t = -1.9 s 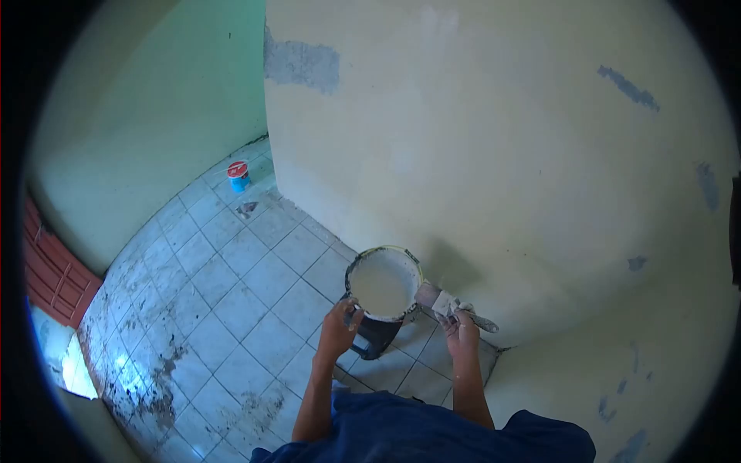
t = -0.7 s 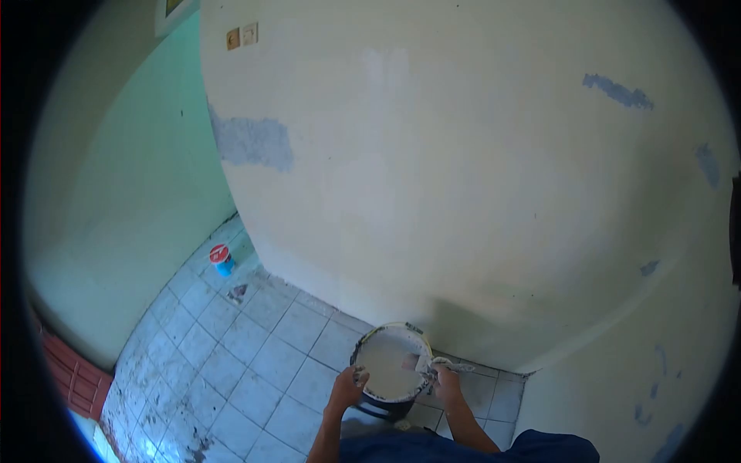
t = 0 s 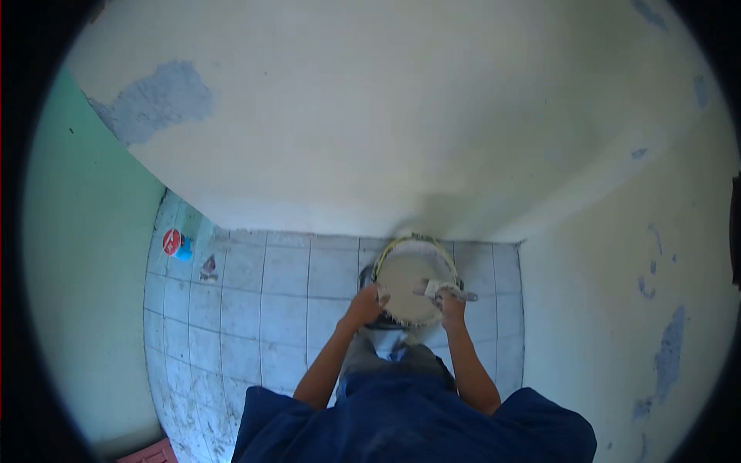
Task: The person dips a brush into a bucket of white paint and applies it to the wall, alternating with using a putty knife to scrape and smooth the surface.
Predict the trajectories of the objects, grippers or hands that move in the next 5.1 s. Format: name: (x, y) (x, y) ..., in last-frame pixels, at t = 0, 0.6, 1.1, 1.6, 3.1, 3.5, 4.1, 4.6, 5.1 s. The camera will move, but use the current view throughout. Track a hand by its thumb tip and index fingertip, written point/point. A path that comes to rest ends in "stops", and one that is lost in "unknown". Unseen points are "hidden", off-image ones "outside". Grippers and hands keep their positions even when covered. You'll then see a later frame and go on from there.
paint-covered brush: (441, 291) (440, 290) (421, 288) (429, 290) (467, 305) (468, 303) (481, 300) (561, 322) (597, 327)
left hand: (387, 297)/(381, 289) (398, 309)/(388, 293) (400, 315)/(394, 297) (387, 320)/(380, 303) (438, 330)/(431, 316) (442, 351)/(432, 339) (442, 333)/(438, 323) (519, 313)/(515, 304) (573, 311)/(568, 301)
right hand: (439, 291)/(443, 286) (439, 290)/(442, 285) (417, 291)/(417, 287) (433, 288)/(432, 286) (473, 308)/(475, 304) (475, 305)/(475, 300) (488, 304)/(487, 298) (564, 330)/(564, 325) (601, 334)/(599, 332)

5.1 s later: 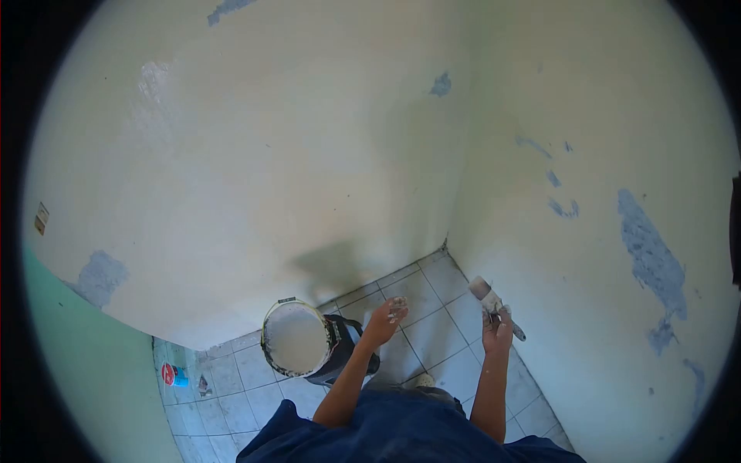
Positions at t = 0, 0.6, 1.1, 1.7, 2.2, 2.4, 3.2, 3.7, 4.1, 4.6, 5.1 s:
paint-covered brush: (492, 303) (476, 241) (474, 215) (477, 101) (462, 147) (468, 93) (471, 72) (459, 152) (476, 33) (456, 87) (441, 176)
left hand: (406, 311)/(402, 301) (384, 262)/(377, 251) (392, 238)/(386, 227) (420, 195)/(410, 190) (425, 179)/(415, 174) (435, 158)/(425, 151) (424, 143)/(414, 138) (411, 141)/(402, 136) (420, 136)/(412, 130) (411, 135)/(402, 132) (395, 153)/(385, 151)
right hand: (501, 309)/(502, 306) (483, 244)/(484, 241) (482, 215)/(481, 213) (480, 99)/(483, 101) (463, 141)/(464, 141) (467, 93)/(473, 94) (472, 71)/(477, 72) (461, 143)/(461, 145) (475, 32)/(484, 31) (459, 82)/(464, 85) (438, 159)/(440, 162)

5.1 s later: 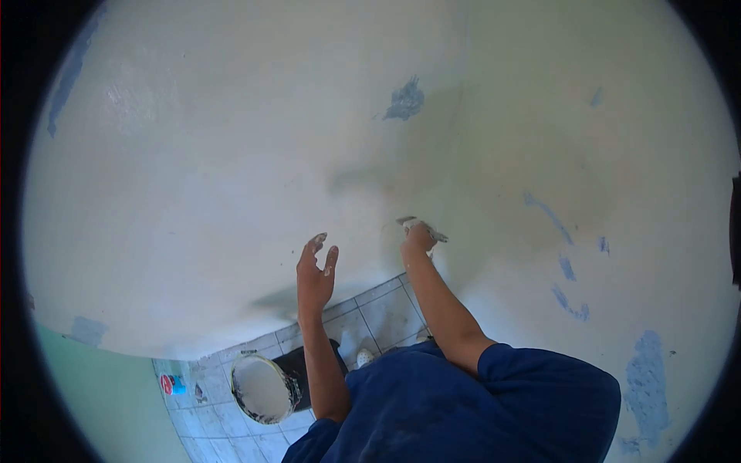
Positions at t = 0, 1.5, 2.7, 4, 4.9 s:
paint-covered brush: (418, 227) (261, 276) (254, 320) (261, 384) (268, 383)
left hand: (335, 247)/(323, 236) (245, 323)/(240, 319) (246, 340)/(257, 332) (257, 391)/(261, 390) (259, 412)/(265, 408)
right hand: (415, 204)/(418, 205) (266, 281)/(261, 282) (255, 323)/(253, 315) (263, 379)/(252, 383) (267, 381)/(266, 378)

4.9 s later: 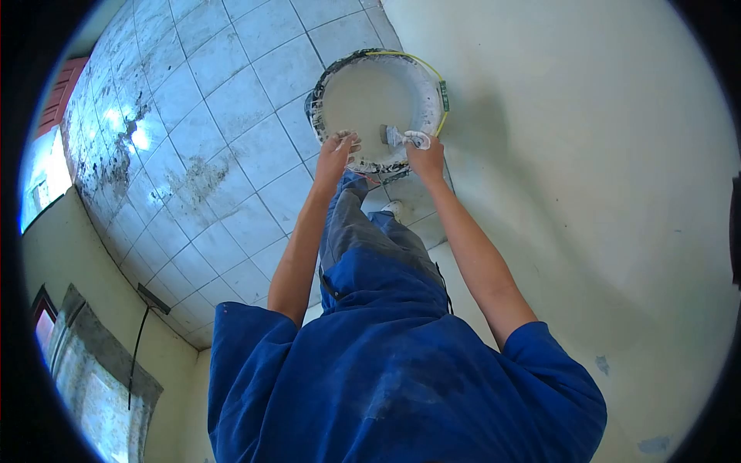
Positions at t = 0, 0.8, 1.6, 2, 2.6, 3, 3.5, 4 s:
paint-covered brush: (402, 138) (406, 136) (428, 147) (515, 246) (524, 320) (550, 321) (551, 312) (515, 277)
left hand: (352, 135)/(354, 133) (342, 125)/(344, 125) (373, 114)/(377, 112) (494, 158)/(488, 153) (537, 279)/(529, 268) (536, 286)/(531, 274) (545, 293)/(540, 280) (552, 300)/(548, 286)
right hand: (407, 140)/(410, 134) (423, 147)/(420, 143) (438, 173)/(429, 169) (502, 271)/(502, 261) (511, 325)/(513, 320) (540, 325)/(537, 321) (544, 315)/(536, 313) (515, 279)/(508, 278)

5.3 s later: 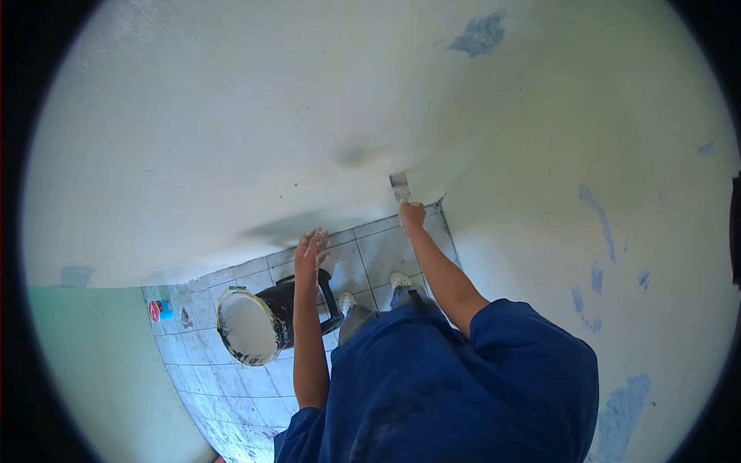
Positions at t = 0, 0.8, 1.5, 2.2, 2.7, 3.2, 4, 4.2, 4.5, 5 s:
paint-covered brush: (402, 192) (392, 197) (372, 187) (349, 184) (357, 213) (309, 184) (240, 321) (243, 326) (255, 324) (256, 321)
left hand: (317, 235)/(318, 229) (296, 245)/(300, 238) (279, 256)/(282, 249) (265, 266)/(269, 258) (255, 271)/(261, 264) (244, 284)/(250, 276) (249, 354)/(247, 355) (260, 357)/(249, 362) stops
right hand: (405, 198)/(410, 202) (392, 205)/(400, 207) (371, 197)/(376, 202) (350, 195)/(353, 201) (359, 215)/(364, 219) (313, 205)/(315, 208) (243, 319)/(246, 312) (243, 319)/(246, 315) (254, 320)/(257, 317) (257, 319)/(260, 315)

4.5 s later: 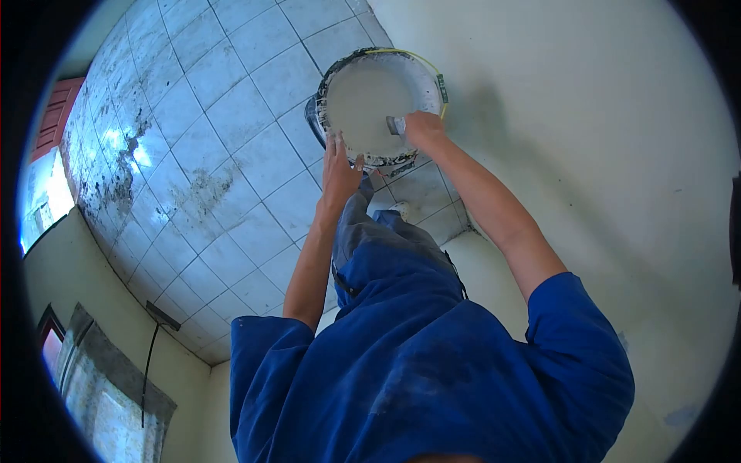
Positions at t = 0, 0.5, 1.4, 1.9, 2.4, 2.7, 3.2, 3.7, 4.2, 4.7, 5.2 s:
paint-covered brush: (401, 125) (403, 124) (420, 143) (417, 144) (415, 147) (416, 150) (416, 139) (458, 150) (514, 266) (505, 300) (509, 296)
left hand: (359, 155)/(337, 129) (357, 157)/(342, 132) (361, 156)/(345, 139) (361, 152)/(348, 139) (361, 150)/(348, 139) (361, 151)/(343, 138) (363, 150)/(349, 139) (385, 145)/(373, 130) (506, 203)/(506, 189) (505, 261)/(502, 249) (498, 267)/(494, 259)
right hand: (411, 127)/(412, 128) (412, 130)/(413, 130) (429, 159)/(426, 162) (424, 160)/(425, 162) (422, 163)/(421, 164) (422, 164)/(421, 163) (423, 157)/(422, 156) (460, 170)/(451, 174) (505, 274)/(498, 272) (497, 304)/(490, 306) (501, 300)/(496, 303)

